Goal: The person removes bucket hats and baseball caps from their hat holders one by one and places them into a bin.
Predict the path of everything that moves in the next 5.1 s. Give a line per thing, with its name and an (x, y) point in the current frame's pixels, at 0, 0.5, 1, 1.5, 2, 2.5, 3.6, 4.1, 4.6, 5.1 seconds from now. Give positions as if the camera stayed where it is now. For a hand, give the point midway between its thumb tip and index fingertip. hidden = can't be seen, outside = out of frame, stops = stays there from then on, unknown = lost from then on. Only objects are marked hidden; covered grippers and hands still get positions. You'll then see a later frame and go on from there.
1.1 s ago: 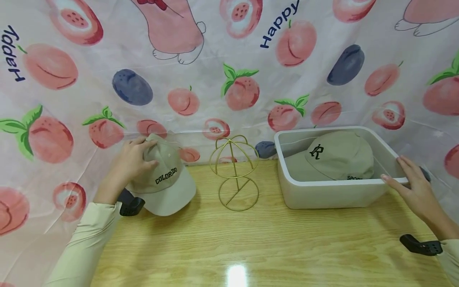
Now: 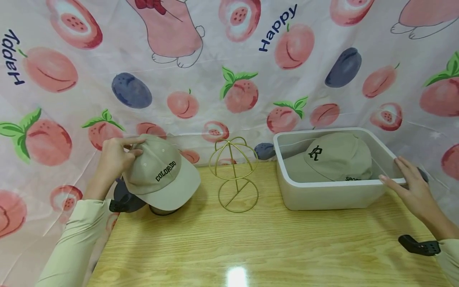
beige COLORADO baseball cap: (159, 170) (157, 166) (155, 162) (156, 156) (160, 141) (172, 133) (224, 130) (241, 133) (260, 135) (279, 134)
left hand: (145, 144) (142, 138) (138, 133) (138, 125) (137, 110) (143, 98) (199, 88) (215, 91) (234, 94) (253, 93)

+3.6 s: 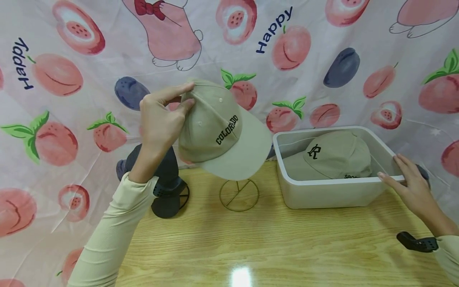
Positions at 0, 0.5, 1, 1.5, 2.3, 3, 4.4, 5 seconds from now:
beige COLORADO baseball cap: (221, 131) (238, 133) (256, 136) (274, 135) (299, 136) (317, 135) (331, 148) (334, 150)
left hand: (196, 91) (212, 94) (230, 96) (249, 94) (282, 94) (300, 95) (304, 122) (311, 126)

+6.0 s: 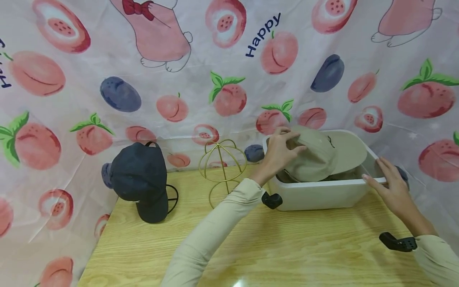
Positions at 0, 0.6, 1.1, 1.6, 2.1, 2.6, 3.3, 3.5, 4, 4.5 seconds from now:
left hand: (304, 141) (301, 146) (292, 152) (281, 154) (270, 156) (259, 156) (243, 158) (238, 158) (223, 159) (204, 163)

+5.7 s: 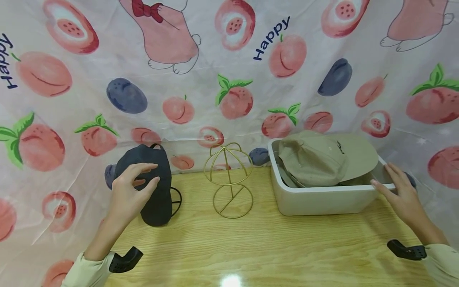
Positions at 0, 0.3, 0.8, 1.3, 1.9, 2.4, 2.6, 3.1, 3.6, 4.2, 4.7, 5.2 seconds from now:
dark navy baseball cap: (148, 179) (148, 179) (148, 179) (148, 179) (147, 179) (147, 181) (146, 181) (142, 179) (140, 180) (143, 182) (164, 187) (198, 180)
left hand: (160, 171) (147, 172) (133, 172) (127, 172) (126, 171) (125, 172) (123, 171) (115, 168) (112, 168) (114, 163) (134, 163) (169, 155)

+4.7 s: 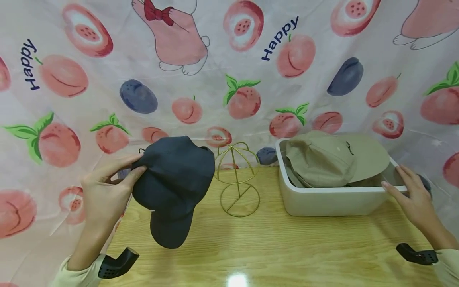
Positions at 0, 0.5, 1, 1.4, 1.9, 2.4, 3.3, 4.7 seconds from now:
dark navy baseball cap: (173, 183) (206, 177) (230, 168) (247, 159) (266, 146) (298, 143) (338, 127) (346, 153)
left hand: (145, 161) (178, 153) (203, 140) (222, 130) (243, 116) (269, 105) (312, 96) (340, 153)

